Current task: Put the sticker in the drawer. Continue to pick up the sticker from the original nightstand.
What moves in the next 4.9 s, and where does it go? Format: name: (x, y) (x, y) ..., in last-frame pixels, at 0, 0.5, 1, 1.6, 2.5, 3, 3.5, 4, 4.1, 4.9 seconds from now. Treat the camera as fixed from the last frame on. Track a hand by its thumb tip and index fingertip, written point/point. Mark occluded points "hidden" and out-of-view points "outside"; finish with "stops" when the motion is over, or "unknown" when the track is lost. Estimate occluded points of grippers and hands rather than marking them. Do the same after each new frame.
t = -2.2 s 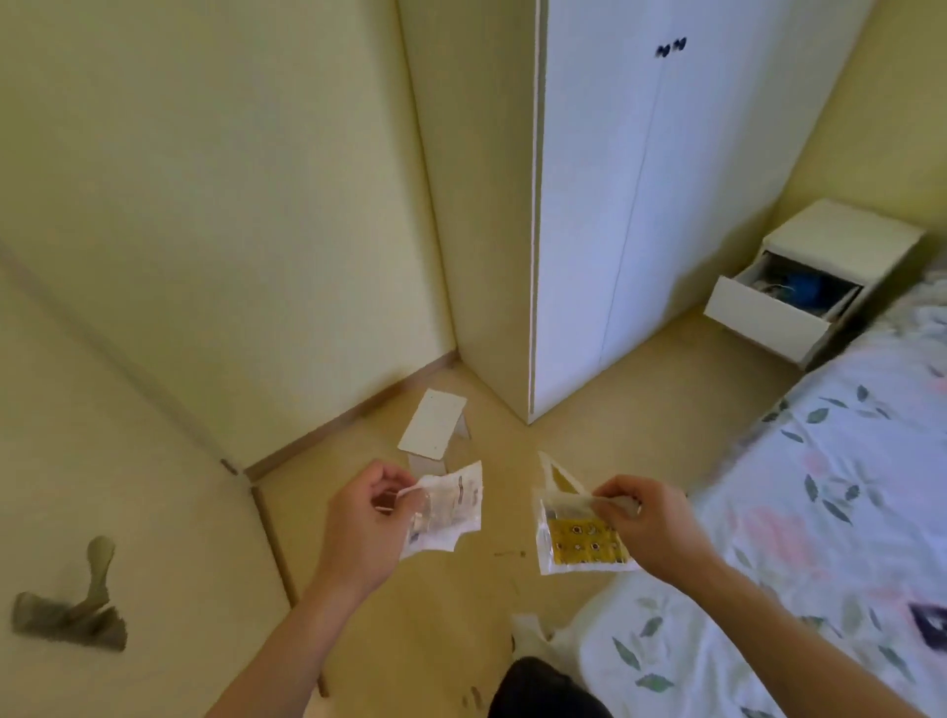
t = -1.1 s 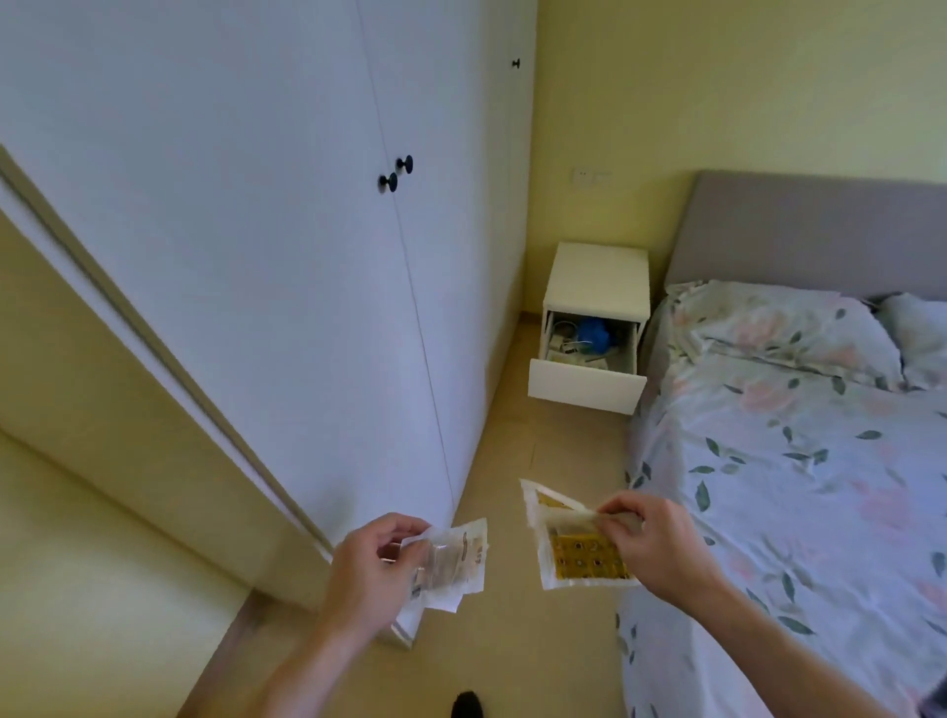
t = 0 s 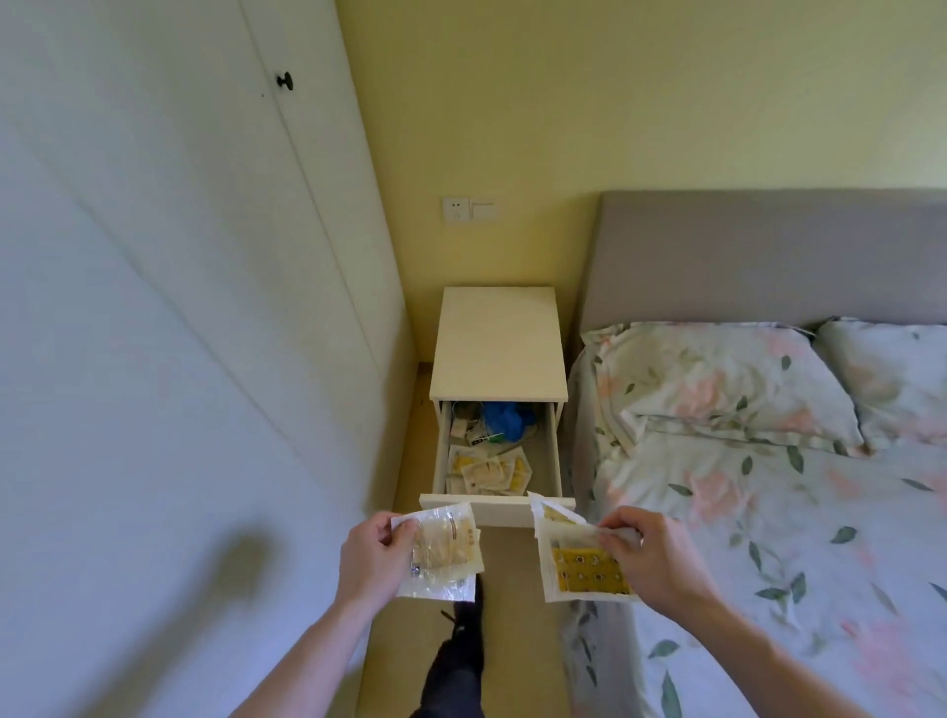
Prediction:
white printed sticker packets: (442, 549) (465, 401) (488, 391) (465, 372) (465, 372) (465, 372) (465, 372) hidden hidden hidden
yellow sticker packets: (584, 564) (574, 478) (567, 481) (556, 487) (537, 501) (522, 479) (499, 467) (499, 467) hidden hidden
left hand: (413, 525)/(414, 536) (453, 409)/(452, 416) (476, 419)/(477, 423) (474, 428)/(461, 426) (438, 418)/(437, 415) (442, 418)/(443, 414) (450, 402)/(452, 399) (537, 392)/(542, 379) (563, 397)/(574, 384) outside
right hand: (603, 536)/(595, 542) (581, 402)/(571, 405) (567, 402)/(560, 402) (554, 405)/(547, 408) (534, 428)/(524, 430) (526, 418)/(513, 420) (523, 410)/(531, 405) (607, 403)/(618, 392) (636, 424)/(652, 411) outside

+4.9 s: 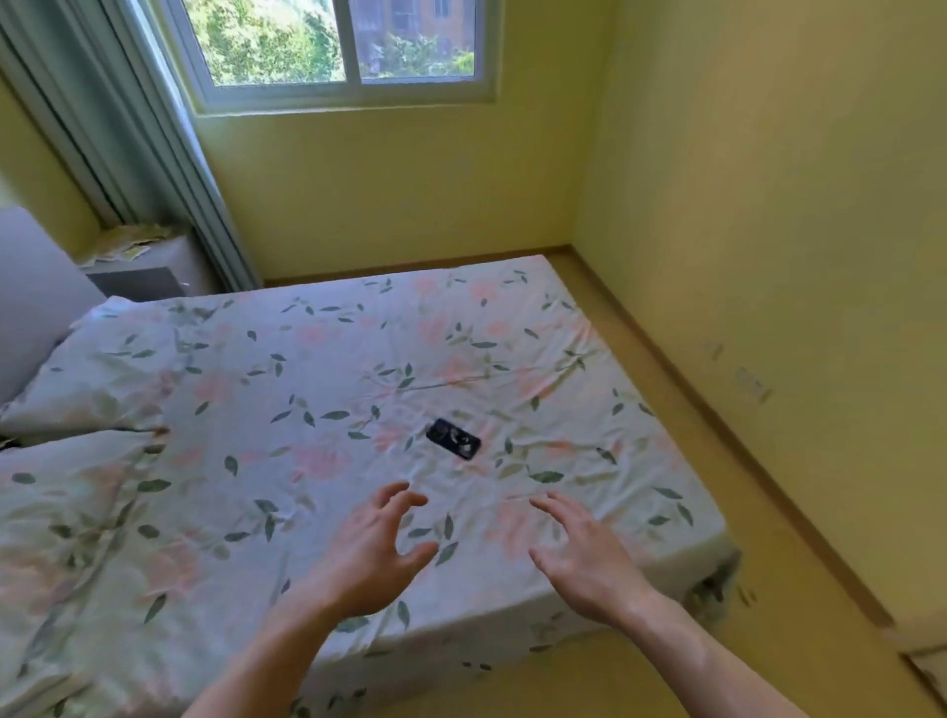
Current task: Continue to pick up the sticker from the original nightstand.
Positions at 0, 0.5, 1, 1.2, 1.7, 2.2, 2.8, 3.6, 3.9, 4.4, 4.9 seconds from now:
left hand: (445, 536)/(435, 492) (639, 433)/(616, 405) (801, 314)/(783, 296) (807, 298)/(786, 282) (817, 245)/(793, 233) (693, 188)/(676, 180) (627, 143)/(615, 138) (536, 111)/(525, 108) (508, 107)/(498, 105) (462, 110)/(454, 107) (377, 101)/(367, 99)
right hand: (537, 540)/(535, 494) (743, 425)/(732, 388) (872, 317)/(865, 293) (870, 289)/(860, 269) (839, 235)/(820, 218) (721, 176)/(705, 162) (652, 133)/(640, 124) (557, 100)/(546, 95) (520, 97)/(509, 93) (456, 93)/(442, 90) (382, 92)/(368, 88)

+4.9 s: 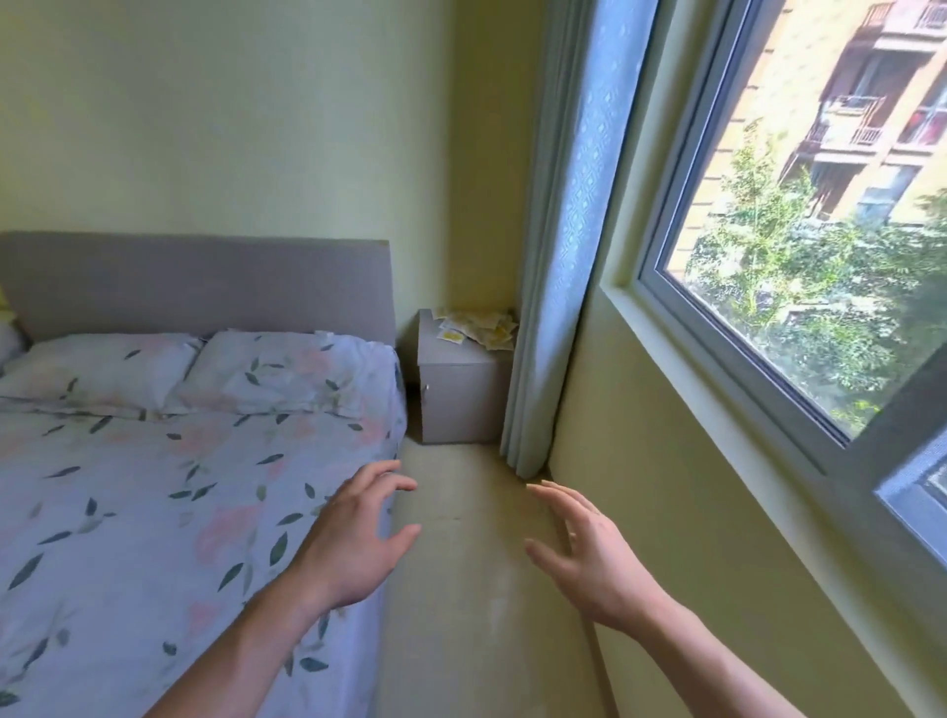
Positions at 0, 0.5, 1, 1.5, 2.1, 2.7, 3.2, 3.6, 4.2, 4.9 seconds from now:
yellow sticker packets: hidden hidden hidden (482, 313) (482, 313) (484, 313) (502, 316) (506, 325) (479, 324) (484, 324)
white and yellow sticker packets: hidden hidden hidden hidden (471, 317) (471, 317) (472, 314) (457, 319) (445, 327) (452, 327)
left hand: (417, 524)/(417, 487) (450, 364)/(446, 347) (413, 306)/(408, 295) (446, 270)/(445, 265) (457, 297)/(457, 295) (464, 329)/(461, 326) (469, 324)/(465, 326) (448, 332)/(448, 329) (432, 334)/(433, 332) (443, 335)/(442, 331)
right hand: (528, 542)/(529, 486) (521, 354)/(517, 330) (471, 298)/(469, 284) (483, 277)/(484, 270) (484, 293)/(489, 294) (482, 314)/(491, 314) (505, 316)/(505, 315) (513, 322)/(510, 322) (488, 316)/(483, 318) (492, 314)/(495, 318)

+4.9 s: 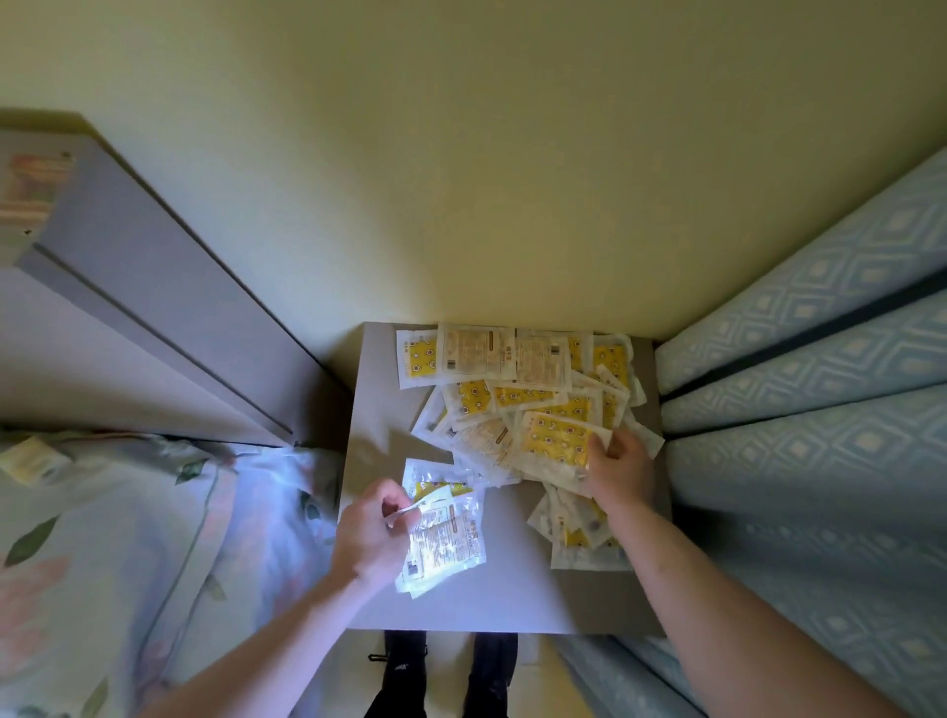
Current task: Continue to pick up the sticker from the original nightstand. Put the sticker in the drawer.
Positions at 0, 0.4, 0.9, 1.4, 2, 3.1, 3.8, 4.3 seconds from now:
yellow sticker packets: (559, 447) (577, 477) outside outside hidden hidden hidden hidden
white and yellow sticker packets: (442, 533) (400, 583) outside hidden hidden hidden hidden hidden
left hand: (413, 513)/(408, 516) (372, 574)/(370, 573) outside unknown
right hand: (594, 432)/(597, 430) (605, 462)/(598, 471) outside outside unknown

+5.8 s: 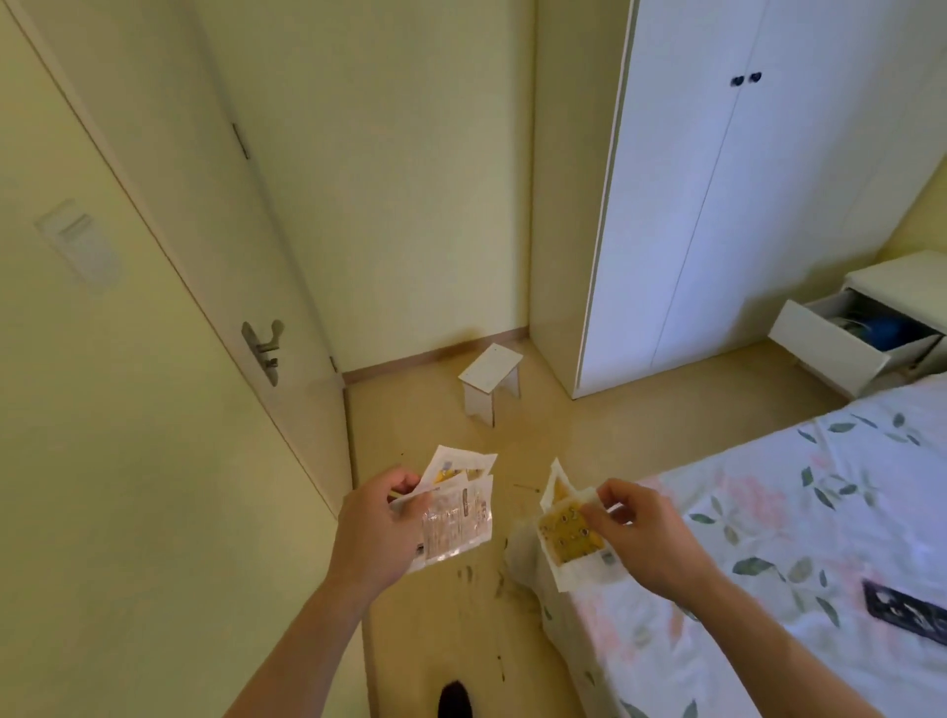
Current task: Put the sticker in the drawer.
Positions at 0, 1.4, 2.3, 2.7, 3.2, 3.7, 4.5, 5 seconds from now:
yellow sticker packets: (574, 536) (631, 287) (802, 266) (845, 260) (898, 268) (903, 282) (913, 297) (899, 304)
white and yellow sticker packets: (451, 512) (576, 225) (746, 197) (795, 195) (845, 199) (880, 214) (890, 251) (877, 259)
left hand: (425, 497)/(431, 506) (575, 216)/(569, 216) (745, 189)/(741, 189) (796, 187)/(793, 187) (846, 193)/(846, 191) (880, 210)/(883, 207) (880, 246)/(888, 244) (870, 254)/(874, 252)
right hand: (586, 504)/(595, 528) (636, 236)/(630, 241) (819, 220)/(810, 220) (864, 218)/(859, 217) (921, 229)/(918, 226) (932, 251)/(927, 252) outside/(940, 268) (934, 282)/(931, 279)

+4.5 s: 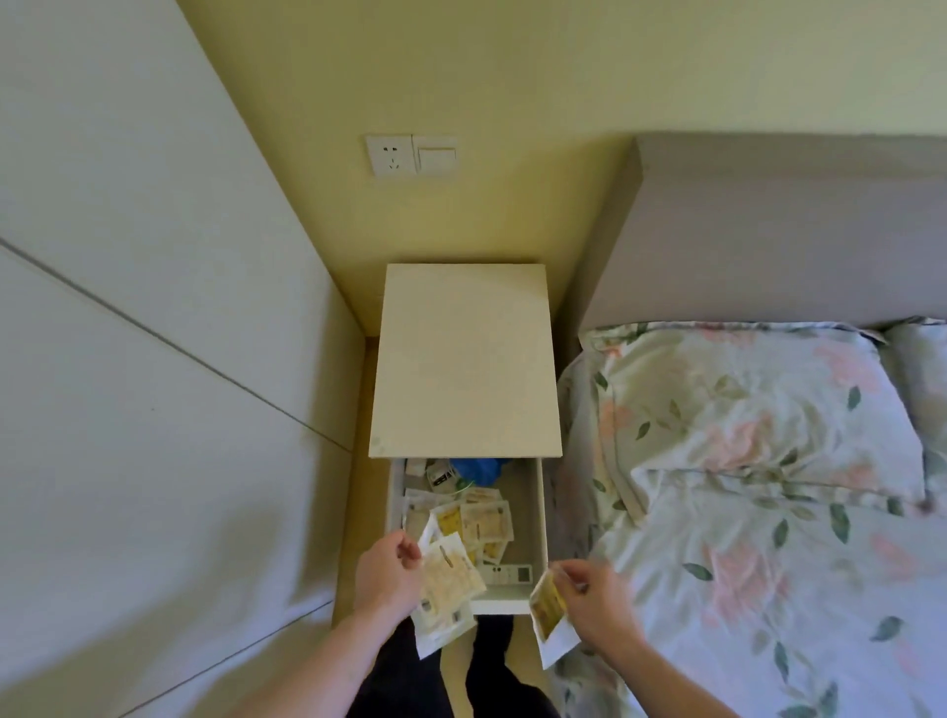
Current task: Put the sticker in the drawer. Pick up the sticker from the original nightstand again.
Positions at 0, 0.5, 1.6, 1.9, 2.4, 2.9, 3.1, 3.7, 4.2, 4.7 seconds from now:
yellow sticker packets: (550, 613) (510, 548) (502, 548) (503, 502) (503, 502) (503, 502) (503, 502) (503, 502) hidden hidden
white and yellow sticker packets: (444, 586) (426, 563) (399, 537) (438, 560) (471, 570) (435, 555) (444, 549) (477, 548) hidden hidden
left hand: (410, 562)/(422, 560) (400, 540)/(402, 537) (392, 535)/(386, 534) (444, 567)/(423, 555) (481, 581)/(472, 568) (432, 557)/(424, 556) (437, 547)/(432, 538) (470, 578)/(473, 553) outside unknown
right hand: (557, 571)/(547, 570) (532, 527)/(524, 525) (514, 564)/(517, 565) (474, 573)/(485, 577) (482, 559)/(469, 572) (510, 555)/(537, 559) (523, 578)/(542, 571) (559, 622)/(569, 594) outside unknown

